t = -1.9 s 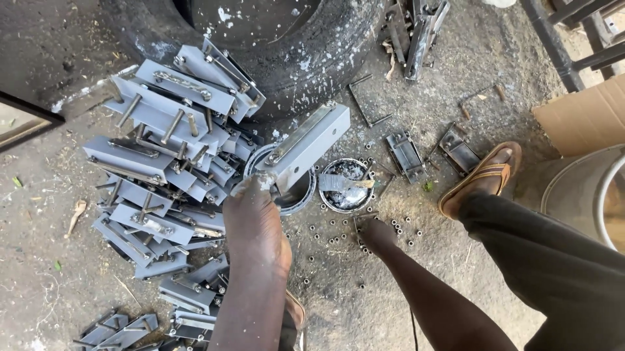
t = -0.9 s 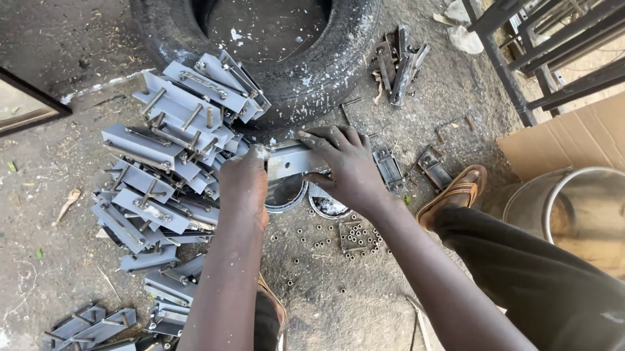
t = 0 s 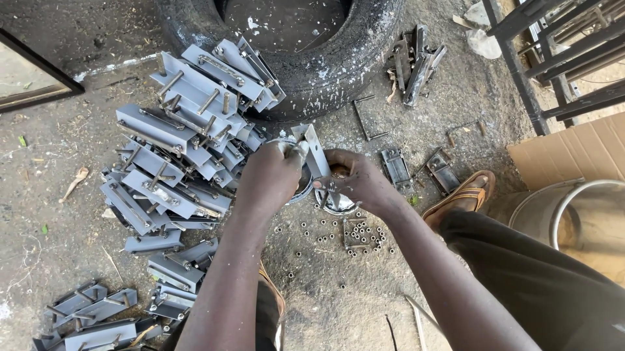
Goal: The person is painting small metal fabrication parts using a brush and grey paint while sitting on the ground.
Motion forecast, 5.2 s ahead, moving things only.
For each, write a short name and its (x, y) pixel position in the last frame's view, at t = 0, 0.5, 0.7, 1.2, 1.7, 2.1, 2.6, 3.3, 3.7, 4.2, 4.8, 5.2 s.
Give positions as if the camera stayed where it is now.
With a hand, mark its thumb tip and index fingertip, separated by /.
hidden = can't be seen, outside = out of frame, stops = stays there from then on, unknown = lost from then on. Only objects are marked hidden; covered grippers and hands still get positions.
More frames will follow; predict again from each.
grey metal angle bracket with bolt: (312, 156) (293, 142) (280, 138) (284, 132) (277, 129) (285, 128) (270, 126) (250, 115) (260, 108) (263, 111) (294, 131) (317, 134)
paintbrush with yellow and green handle: (341, 187) (341, 187) (341, 187) (345, 189) (348, 179) (338, 168) (301, 153) (297, 143) (293, 157) (289, 175) (416, 142) (477, 138)
left hand: (296, 157)/(297, 163) (287, 153)/(296, 163) (265, 145)/(283, 157) (269, 142)/(288, 151) (267, 137)/(286, 148) (272, 139)/(290, 149) (263, 144)/(273, 150) (245, 131)/(257, 137) (252, 127)/(264, 135) (253, 126)/(263, 132) (284, 129)/(286, 140) (308, 135)/(312, 141)
right hand: (318, 187)/(318, 160) (351, 175)/(350, 160) (360, 203)/(365, 197) (362, 205)/(368, 193) (363, 193)/(362, 180) (332, 175)/(335, 168) (309, 158)/(308, 149) (297, 164)/(305, 160) (292, 176)/(301, 170) (293, 171)/(305, 182) (403, 150)/(400, 142) (431, 145)/(430, 127)

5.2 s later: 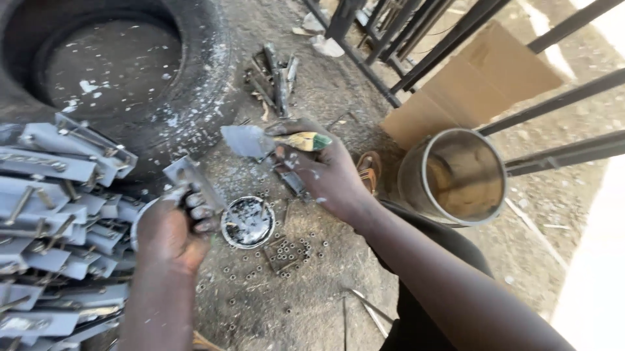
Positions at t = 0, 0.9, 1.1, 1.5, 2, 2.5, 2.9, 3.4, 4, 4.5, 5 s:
grey metal angle bracket with bolt: (191, 181) (194, 168) (193, 168) (190, 170) (187, 171) (196, 161) (212, 174) (187, 170) (199, 166) (200, 163) (206, 162)
paintbrush with yellow and green handle: (273, 141) (261, 161) (254, 162) (235, 175) (236, 179) (244, 177) (245, 182) (234, 205) (238, 185) (239, 185) (240, 191)
left hand: (184, 185)/(188, 189) (207, 186)/(209, 176) (211, 182)/(216, 174) (209, 186)/(209, 166) (207, 184)/(211, 169) (200, 173)/(198, 162) (196, 181)/(204, 177) (183, 175)/(205, 176) (200, 179)/(213, 166) (201, 172)/(220, 167) (206, 174)/(224, 168)
right hand: (277, 152)/(275, 136) (257, 168)/(270, 155) (250, 168)/(266, 156) (232, 185)/(243, 177) (238, 186)/(243, 181) (239, 183)/(255, 179) (251, 192)/(253, 183) (241, 212)/(242, 207) (244, 195)/(257, 191) (252, 193)/(253, 183) (244, 206)/(249, 195)

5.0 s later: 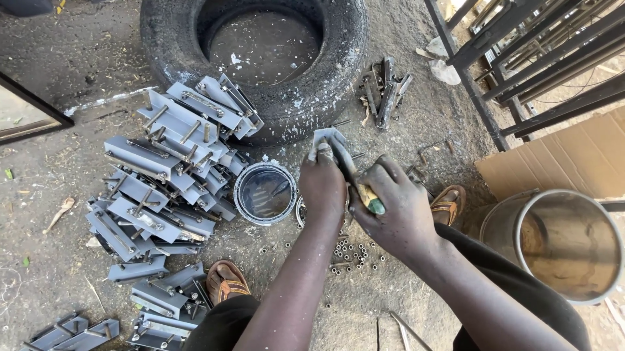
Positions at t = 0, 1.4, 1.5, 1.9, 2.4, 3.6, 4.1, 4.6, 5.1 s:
grey metal angle bracket with bolt: (325, 141) (352, 150) (351, 153) (344, 158) (322, 166) (332, 144) (304, 132) (309, 131) (310, 134)
paintbrush with yellow and green handle: (354, 175) (424, 144) (429, 135) (440, 138) (397, 151) (434, 135) (400, 147) (396, 149) (368, 156)
left hand: (326, 151)/(334, 152) (344, 160)/(346, 155) (345, 162)/(349, 150) (344, 162)/(348, 161) (350, 163)/(358, 166) (322, 150)/(338, 160) (295, 148)/(309, 149) (303, 147)/(310, 149) (314, 156)/(305, 141)
right hand: (351, 190)/(362, 182) (422, 150)/(435, 144) (431, 139)/(441, 136) (445, 130)/(468, 125) (397, 158)/(408, 149) (431, 139)/(463, 136) (409, 160)/(408, 148) (403, 161)/(406, 154) (377, 166)/(386, 160)

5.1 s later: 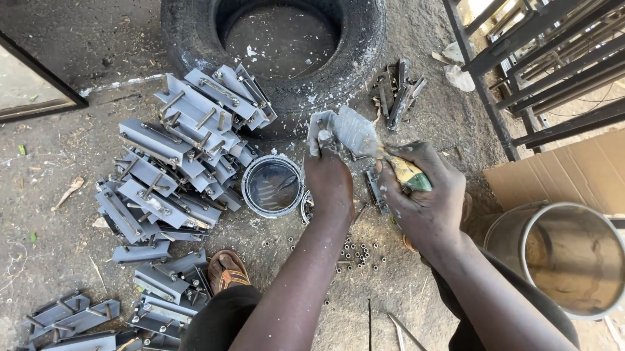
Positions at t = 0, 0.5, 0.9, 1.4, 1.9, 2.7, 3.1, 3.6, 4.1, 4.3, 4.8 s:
grey metal angle bracket with bolt: (322, 129) (328, 131) (353, 129) (354, 129) (348, 138) (339, 150) (340, 149) (328, 149) (339, 154) (336, 146) (331, 148)
paintbrush with yellow and green handle: (381, 153) (377, 160) (388, 156) (445, 127) (459, 120) (432, 139) (433, 137) (435, 156) (418, 132) (429, 123) (405, 129)
left hand: (325, 151)/(317, 136) (331, 139)/(323, 127) (351, 142)/(347, 129) (352, 147)/(352, 135) (346, 151)/(345, 132) (325, 153)/(329, 156) (322, 153)/(327, 158) (316, 151)/(320, 158) (317, 146)/(319, 150) (317, 144)/(318, 147) (311, 143)/(316, 141)
right hand: (389, 163)/(398, 158) (379, 168)/(383, 163) (390, 162)/(398, 155) (439, 138)/(456, 140) (450, 130)/(471, 130) (454, 127)/(445, 133) (461, 127)/(447, 130) (477, 124)/(459, 121) (459, 136)/(444, 124) (473, 132)/(455, 122) (444, 133)/(432, 126)

